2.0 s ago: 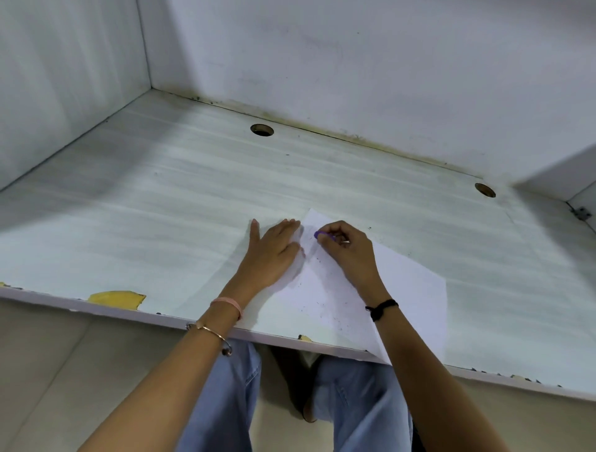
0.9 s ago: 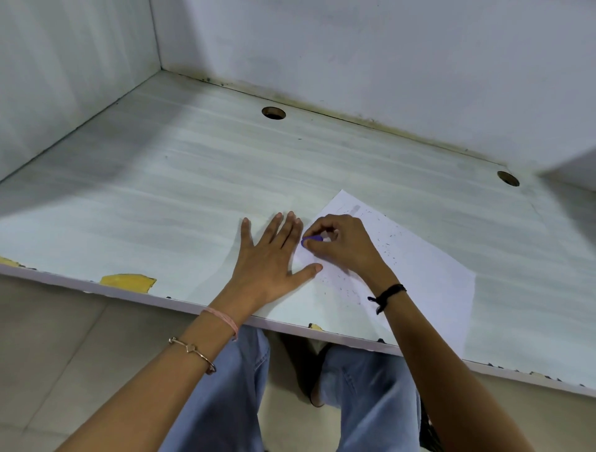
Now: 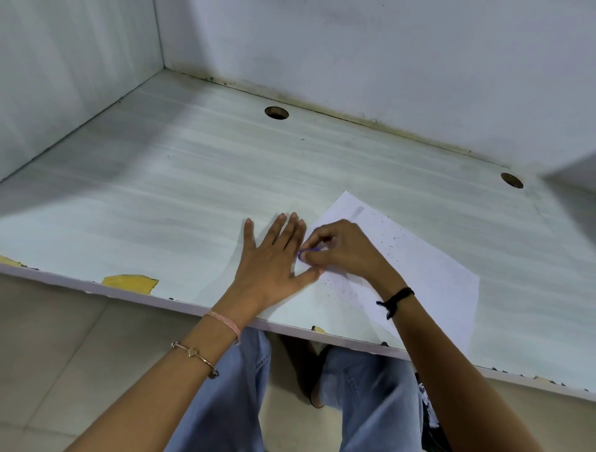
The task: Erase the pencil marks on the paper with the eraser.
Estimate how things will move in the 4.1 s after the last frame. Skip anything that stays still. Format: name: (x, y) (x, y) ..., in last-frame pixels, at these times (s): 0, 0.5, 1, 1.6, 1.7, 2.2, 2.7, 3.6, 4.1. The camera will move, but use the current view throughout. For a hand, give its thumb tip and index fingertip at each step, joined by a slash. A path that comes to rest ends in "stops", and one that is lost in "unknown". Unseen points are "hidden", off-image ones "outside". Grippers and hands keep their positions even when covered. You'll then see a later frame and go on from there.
purple eraser: (305, 253) (320, 235) (311, 247) (308, 246) (323, 229) (314, 241) (331, 229) (333, 236) (328, 234)
left hand: (321, 264)/(302, 216) (321, 265)/(302, 216) (321, 266)/(302, 216) (320, 264)/(302, 216) (321, 265)/(302, 217) (321, 264)/(302, 216) (320, 265)/(301, 217) (339, 255)/(318, 210) (337, 255)/(319, 210)
right hand: (305, 256)/(304, 255) (319, 235)/(318, 235) (309, 251)/(308, 250) (309, 248)/(309, 247) (322, 230)/(322, 229) (317, 242)/(316, 242) (330, 229)/(330, 230) (332, 242)/(328, 234) (328, 239)/(323, 235)

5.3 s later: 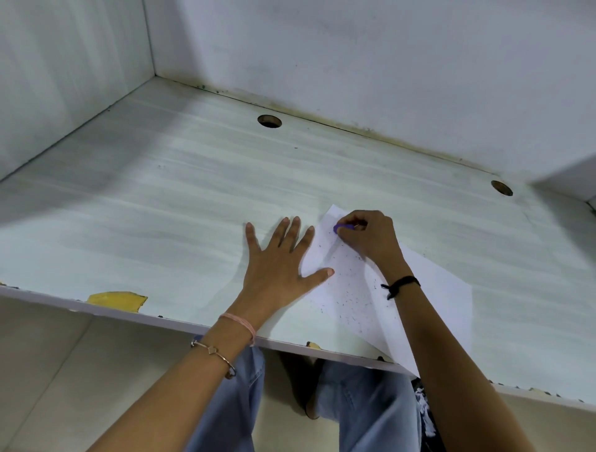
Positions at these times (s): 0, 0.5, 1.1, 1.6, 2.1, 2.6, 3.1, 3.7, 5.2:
purple eraser: (343, 226) (326, 238) (343, 221) (342, 216) (349, 213) (330, 227) (344, 218) (328, 228) (344, 210)
left hand: (331, 267)/(312, 221) (331, 266)/(313, 221) (331, 267)/(312, 222) (332, 267)/(312, 221) (337, 257)/(321, 218) stops
right hand: (340, 229)/(338, 227) (325, 242)/(323, 240) (341, 222)/(341, 222) (343, 219)/(344, 217) (348, 214)/(349, 215) (332, 228)/(334, 228) (342, 219)/(344, 219) (330, 231)/(331, 230) (343, 209)/(345, 209)

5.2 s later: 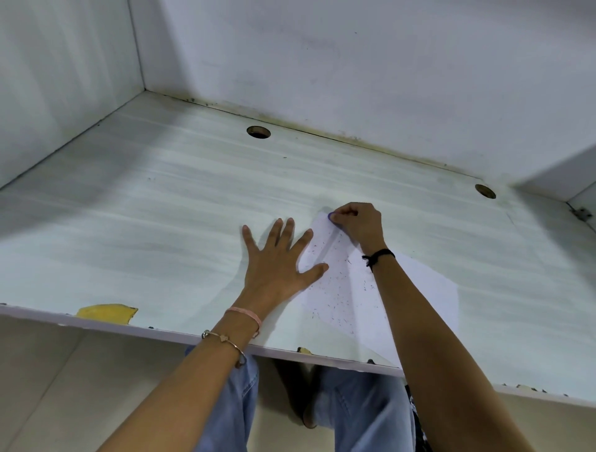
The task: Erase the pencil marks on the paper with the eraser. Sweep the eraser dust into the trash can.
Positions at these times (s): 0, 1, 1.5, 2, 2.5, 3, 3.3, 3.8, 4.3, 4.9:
purple eraser: (332, 216) (324, 225) (369, 228) (427, 247) (438, 224) (433, 231) stops
white sheet of paper: (367, 287) (367, 287) (367, 287) (367, 287) (367, 287) (367, 287) (370, 288) (383, 277) (411, 240) (433, 221)
left hand: (325, 263)/(309, 225) (325, 263)/(310, 225) (324, 265)/(310, 228) (328, 267)/(320, 234) (326, 262)/(318, 231) (324, 259)/(315, 231) (322, 259)/(314, 230) (317, 249)/(313, 223) (336, 205)/(343, 202) (358, 191)/(356, 203)
right hand: (332, 216)/(333, 216) (325, 226)/(328, 225) (370, 224)/(366, 221) (433, 241)/(421, 239) (438, 231)/(431, 224) (445, 245)/(447, 243) (428, 281)/(443, 271) (440, 293)/(439, 284) (470, 268)/(471, 257) (483, 260)/(483, 247)

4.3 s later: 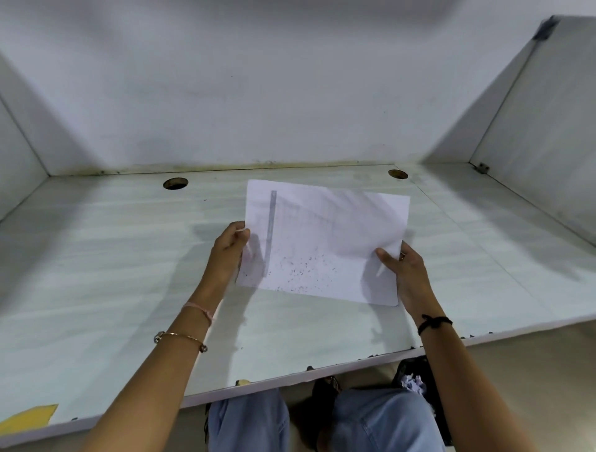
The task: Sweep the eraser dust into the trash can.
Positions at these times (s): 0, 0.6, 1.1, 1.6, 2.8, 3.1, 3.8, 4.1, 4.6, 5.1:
white sheet of paper: (322, 242) (326, 221) (320, 208) (312, 205) (149, 281) (123, 302) (111, 304) (108, 305) (135, 302) (135, 302)
left hand: (247, 232)/(253, 228) (253, 216)/(255, 227) (244, 215)/(239, 236) (233, 204)/(226, 210) (75, 299)/(61, 265) (108, 302)/(101, 277) (127, 311)/(134, 290) (134, 306)/(139, 286) (226, 264)/(236, 260) (408, 292)/(420, 294)
right hand: (378, 250)/(376, 240) (381, 240)/(379, 229) (373, 233)/(367, 228) (365, 229)/(359, 223) (196, 269)/(184, 251) (170, 283)/(164, 270) (191, 288)/(182, 280) (189, 286)/(184, 279) (252, 262)/(249, 257) (448, 298)/(443, 292)

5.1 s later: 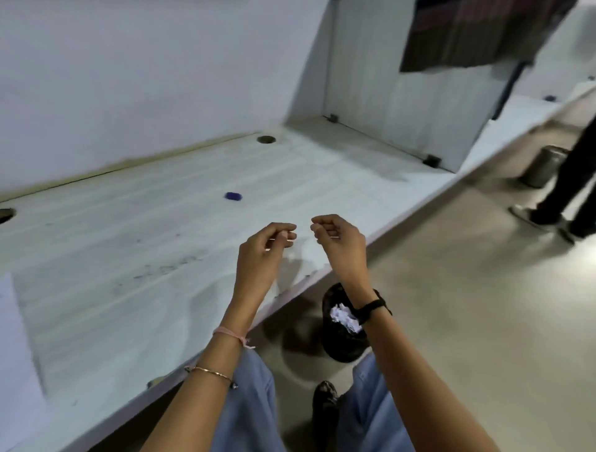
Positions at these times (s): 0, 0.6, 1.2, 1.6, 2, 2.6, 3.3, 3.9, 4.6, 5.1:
black trash can: (346, 322) (346, 322) (362, 306) (361, 313) (364, 311) (340, 363) (291, 383) (272, 369) (265, 360) (261, 355)
left hand: (285, 230)/(295, 229) (374, 298)/(383, 298) (348, 320)/(353, 319) (344, 317)/(350, 314) (355, 307)/(364, 304) (295, 292)/(306, 280) (115, 302)/(96, 286) (124, 268)/(98, 272) (182, 233)/(144, 233) (190, 233)/(165, 223)
right hand: (318, 224)/(313, 221) (397, 305)/(398, 306) (365, 332)/(365, 343) (375, 338)/(377, 343) (392, 329)/(393, 337) (392, 345)/(404, 360) (346, 345)/(360, 358) (333, 337)/(344, 349) (330, 329)/(336, 342) (329, 328)/(335, 340)

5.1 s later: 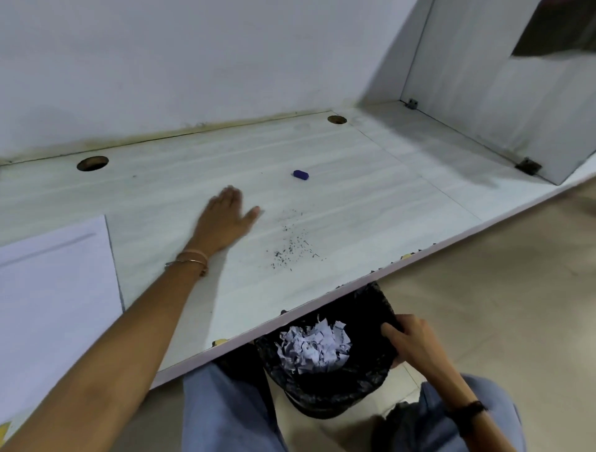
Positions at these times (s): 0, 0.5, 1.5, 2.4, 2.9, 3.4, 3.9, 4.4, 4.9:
black trash can: (324, 345) (326, 349) (332, 348) (338, 341) (339, 346) (340, 348) (330, 360) (323, 367) (314, 369)
left hand: (257, 206)/(233, 192) (257, 203)/(236, 190) (242, 186)/(215, 176) (300, 188)/(279, 173) (318, 224)/(336, 210) (376, 265)/(363, 237) (282, 251)/(248, 241) (210, 271)/(178, 255) (209, 273)/(171, 264)
right hand: (386, 330)/(392, 344) (385, 329)/(391, 345) (395, 330)/(403, 344) (400, 324)/(413, 336) (400, 328)/(411, 341) (401, 334)/(412, 348) (392, 338)/(401, 354) (382, 340)/(390, 359) (373, 339)/(380, 355)

